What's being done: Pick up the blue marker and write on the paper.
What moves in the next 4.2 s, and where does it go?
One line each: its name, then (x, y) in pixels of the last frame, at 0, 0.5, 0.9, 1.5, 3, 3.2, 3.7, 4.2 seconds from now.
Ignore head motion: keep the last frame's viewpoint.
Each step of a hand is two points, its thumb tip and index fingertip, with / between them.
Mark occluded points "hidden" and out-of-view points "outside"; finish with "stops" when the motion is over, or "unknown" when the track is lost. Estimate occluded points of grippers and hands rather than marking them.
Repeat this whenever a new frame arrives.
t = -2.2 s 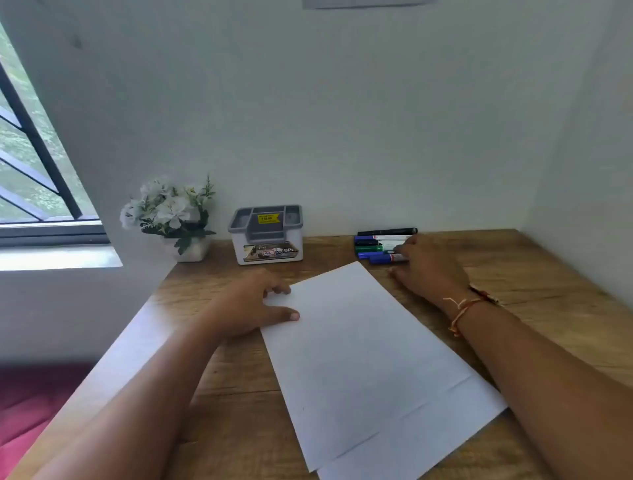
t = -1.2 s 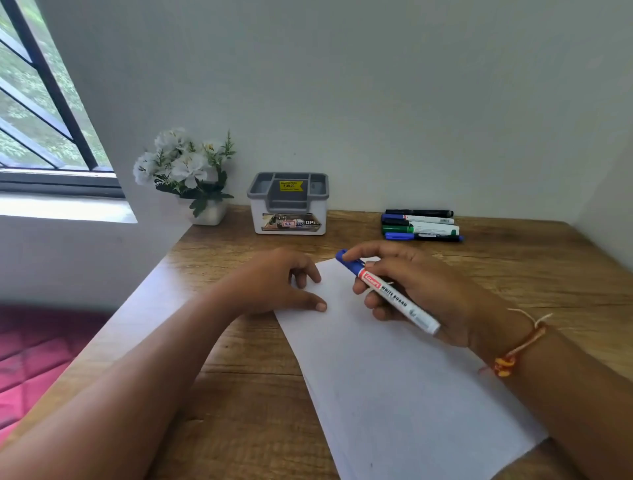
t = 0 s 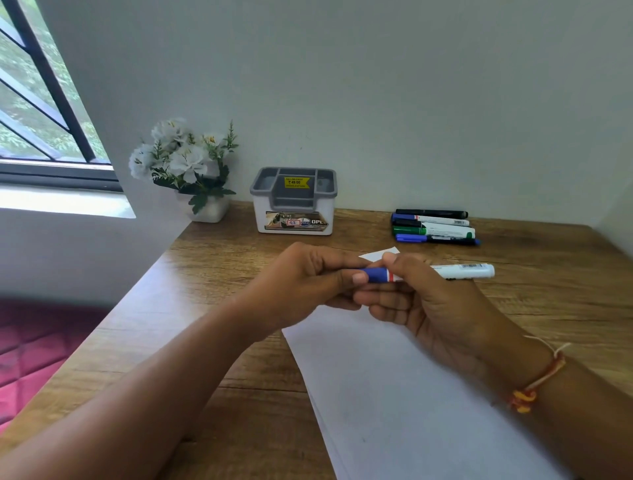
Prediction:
white marker with blue tip: (425, 272) (438, 265) (388, 349) (400, 322) (350, 295) (351, 293) (358, 288) (358, 292)
wide blue marker cap: (374, 275) (350, 256) (271, 262) (272, 279) stops
left hand: (358, 277)/(377, 262) (331, 252)/(349, 251) (288, 278)/(304, 278) (298, 302)/(310, 295) (303, 303)/(310, 295) stops
right hand: (382, 254)/(366, 264) (405, 232)/(359, 256) (340, 354)/(335, 329) (360, 304)/(338, 300) (308, 307)/(313, 309) (311, 304)/(315, 305) (320, 296)/(322, 303) (317, 303)/(319, 302)

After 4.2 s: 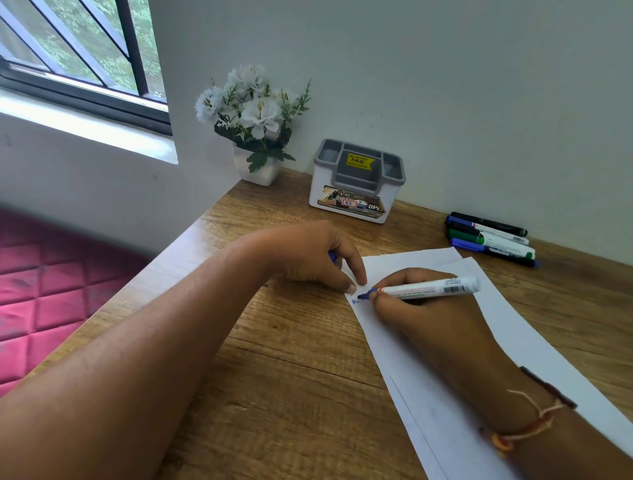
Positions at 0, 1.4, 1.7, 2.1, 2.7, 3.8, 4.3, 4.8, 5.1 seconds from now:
white marker with blue tip: (421, 290) (425, 290) (428, 288) (433, 285) (437, 282) (492, 248) (487, 249) (462, 250) (464, 250)
wide blue marker cap: (332, 255) (333, 256) (333, 256) (332, 257) (332, 257) (381, 217) (393, 228) (405, 235) (410, 234)
left hand: (357, 288)/(369, 282) (356, 287)/(370, 281) (356, 287)/(369, 280) (357, 288)/(370, 280) (356, 288)/(370, 281) (377, 198)/(382, 208) (385, 215)/(398, 223) (392, 234)/(407, 226) (395, 232)/(410, 227)
right hand: (374, 292)/(375, 291) (383, 291)/(381, 291) (383, 291)/(382, 291) (384, 288)/(386, 291) (381, 289)/(385, 293) (454, 228)/(444, 222) (446, 230)/(436, 232) (432, 237)/(421, 236) (433, 238)/(428, 234)

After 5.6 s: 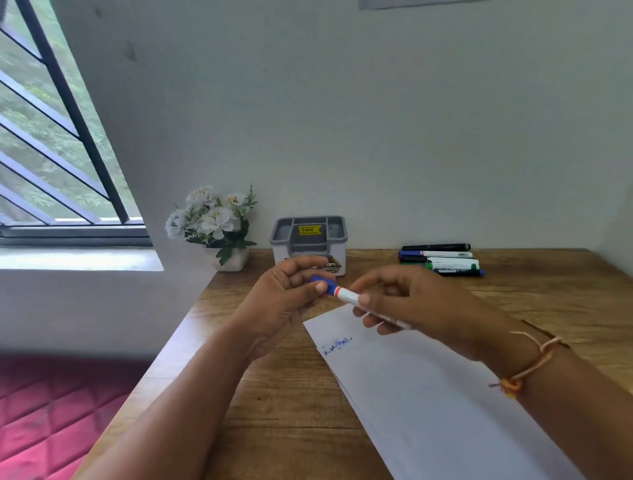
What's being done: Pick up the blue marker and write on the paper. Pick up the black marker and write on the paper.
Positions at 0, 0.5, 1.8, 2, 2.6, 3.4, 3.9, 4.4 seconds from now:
white marker with blue tip: (360, 301) (364, 194) (341, 232) stops
wide blue marker cap: (323, 284) (380, 172) (346, 219) stops
slim black marker with blue end: (453, 271) (453, 271) (423, 276) (416, 252) (373, 305) (410, 296) (399, 319) (393, 320)
slim blue marker cap: (417, 273) (417, 273) (414, 276) (406, 251) (349, 298) (306, 274) (308, 273) (309, 317)
left hand: (322, 285)/(326, 261) (307, 267)/(302, 264) (337, 292)/(335, 288) (336, 290)/(335, 287) (342, 292)/(347, 292) (299, 261)/(320, 270) (305, 267)/(320, 276) (338, 336)/(344, 330)
right hand: (360, 297)/(349, 293) (347, 204)/(355, 197) (420, 275)/(421, 272) (416, 254)/(418, 255) (350, 300)/(349, 314) (376, 288)/(364, 293) (359, 322)/(354, 326) (358, 333)/(355, 333)

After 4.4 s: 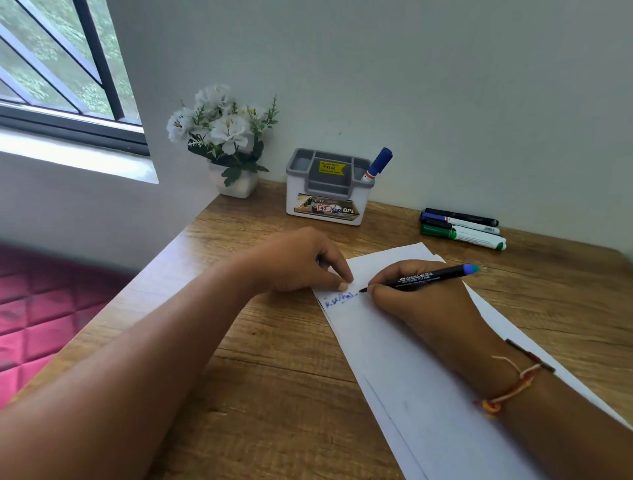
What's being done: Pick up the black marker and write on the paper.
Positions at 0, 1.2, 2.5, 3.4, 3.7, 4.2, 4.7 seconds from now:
slim black marker with blue end: (421, 279) (421, 281) (424, 278) (427, 278) (434, 271) (457, 251) (464, 248)
slim blue marker cap: (319, 260) (319, 263) (320, 264) (319, 264) (319, 263) (343, 231) (364, 237)
left hand: (348, 286)/(355, 281) (349, 293)/(359, 283) (347, 292)/(359, 282) (348, 292)/(358, 282) (347, 294)/(357, 285) (332, 228)/(347, 220) (351, 224)/(364, 231)
right hand: (372, 287)/(368, 286) (372, 291)/(369, 290) (378, 287)/(375, 286) (378, 290)/(375, 290) (389, 278)/(385, 278) (419, 237)/(398, 240) (426, 230)/(411, 231)

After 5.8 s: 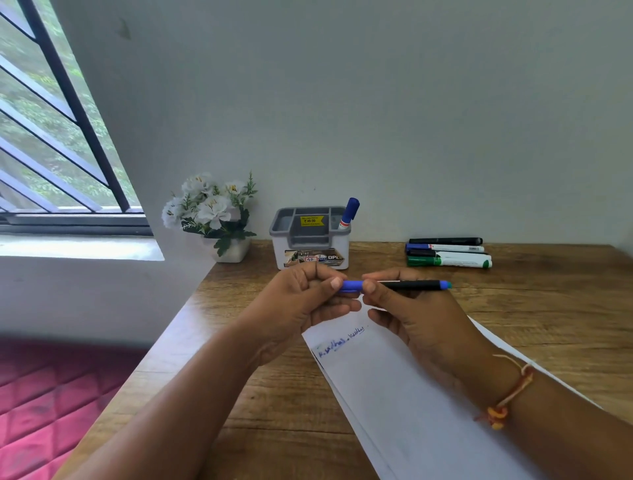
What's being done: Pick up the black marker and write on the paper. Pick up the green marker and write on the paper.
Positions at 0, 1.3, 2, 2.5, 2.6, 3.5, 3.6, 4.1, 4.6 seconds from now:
slim black marker with blue end: (398, 285) hidden (334, 227) stops
slim blue marker cap: (351, 286) hidden (331, 217) stops
white marker with green tip: (449, 260) (449, 260) (451, 262) (426, 248) (418, 272) (420, 283) (432, 280) (456, 264) (417, 312)
green marker cap: (422, 261) (422, 261) (426, 262) (393, 254) (373, 278) (373, 290) (365, 289) (314, 286) (323, 313)
left hand: (340, 280)/(348, 281) (376, 231)/(369, 221) (418, 265)/(413, 260) (386, 264)/(392, 255) (377, 287)/(381, 274) (372, 299)/(381, 275) (368, 295)/(378, 275) (332, 293)/(337, 286) (348, 334)/(356, 322)
right hand: (370, 287)/(364, 278) (381, 285)/(373, 289) (412, 289)/(405, 282) (398, 273)/(394, 284) (387, 268)/(384, 291) (384, 272)/(371, 284) (387, 272)/(371, 282) (415, 250)/(385, 270) (374, 321)/(372, 318)

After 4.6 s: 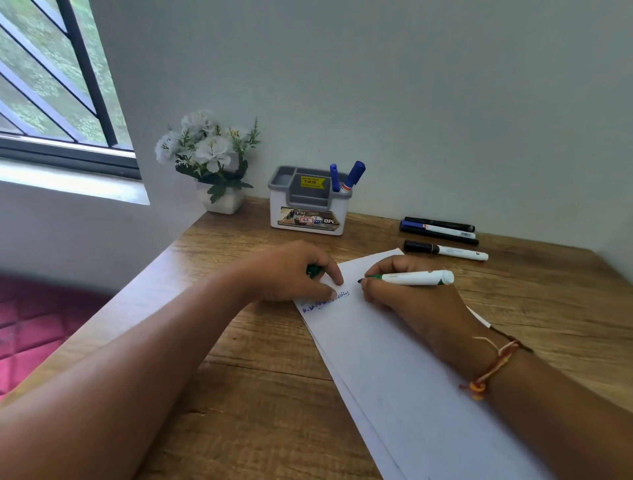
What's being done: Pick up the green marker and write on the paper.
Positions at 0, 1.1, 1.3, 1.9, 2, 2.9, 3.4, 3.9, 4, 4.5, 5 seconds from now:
white marker with green tip: (408, 279) (403, 277) (402, 277) (403, 277) (405, 276) (407, 276) (410, 273) (412, 271) (412, 273) (420, 268) (430, 248)
green marker cap: (314, 270) (314, 271) (314, 271) (314, 271) (314, 271) (314, 270) (314, 270) (314, 271) (314, 271) (313, 271) (332, 245)
left hand: (337, 293)/(346, 283) (337, 296)/(345, 284) (337, 295)/(347, 284) (338, 296)/(346, 284) (338, 296)/(347, 284) (337, 296)/(347, 284) (338, 295)/(348, 283) (338, 296)/(348, 283) (339, 296)/(348, 283) (340, 298)/(348, 284) (346, 264)/(346, 223)
right hand: (365, 282)/(363, 279) (367, 285)/(364, 286) (367, 285)/(363, 287) (368, 283)/(366, 284) (369, 283)/(367, 284) (374, 282)/(373, 285) (377, 280)/(378, 285) (379, 279)/(384, 285) (379, 280)/(381, 285) (384, 271)/(381, 272) (403, 235)/(386, 235)

